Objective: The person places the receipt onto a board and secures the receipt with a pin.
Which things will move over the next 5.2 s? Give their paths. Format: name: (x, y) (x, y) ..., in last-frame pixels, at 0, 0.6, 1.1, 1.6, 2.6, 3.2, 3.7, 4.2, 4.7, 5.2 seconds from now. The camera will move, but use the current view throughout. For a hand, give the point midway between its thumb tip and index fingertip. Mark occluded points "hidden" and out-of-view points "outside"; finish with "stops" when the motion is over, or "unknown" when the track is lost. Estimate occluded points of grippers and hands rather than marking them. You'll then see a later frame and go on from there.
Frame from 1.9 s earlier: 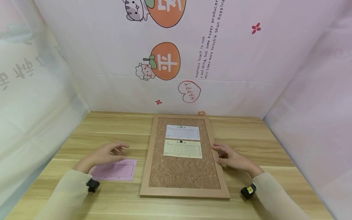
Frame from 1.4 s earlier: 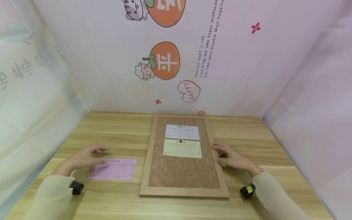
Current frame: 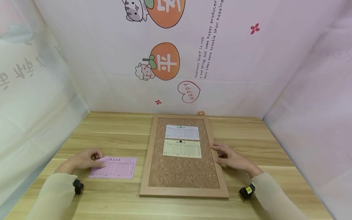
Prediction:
pink receipt: (113, 167) (114, 167) (113, 166) (112, 162) (115, 152) (121, 144) (134, 145) (148, 147) (158, 148) (165, 151)
left hand: (106, 163) (107, 161) (106, 161) (108, 153) (103, 143) (109, 139) (123, 140) (137, 140) (147, 142) (154, 143)

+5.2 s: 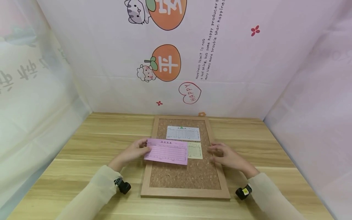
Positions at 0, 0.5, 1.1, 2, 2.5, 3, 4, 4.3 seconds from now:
pink receipt: (166, 152) (171, 152) (175, 154) (178, 156) (180, 159) (181, 168) (183, 171) (183, 172)
left hand: (155, 144) (160, 146) (165, 147) (166, 147) (166, 157) (167, 166) (169, 170) (169, 170)
right hand: (213, 154) (206, 154) (200, 155) (200, 158) (201, 161) (203, 169) stops

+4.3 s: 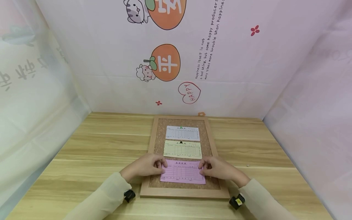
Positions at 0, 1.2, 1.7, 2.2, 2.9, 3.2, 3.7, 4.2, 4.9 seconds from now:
right hand: (204, 171) (204, 171) (205, 169) (217, 164) (246, 159) (251, 163) (252, 166) (252, 166) (250, 163)

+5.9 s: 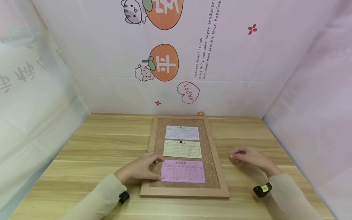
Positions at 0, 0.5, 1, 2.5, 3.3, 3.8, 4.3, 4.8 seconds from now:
small pale pink push pin: (231, 157) (218, 153) (204, 153) (179, 160) (180, 160) (180, 160) (181, 160) hidden
right hand: (235, 156) (221, 153) (208, 153) (183, 160) stops

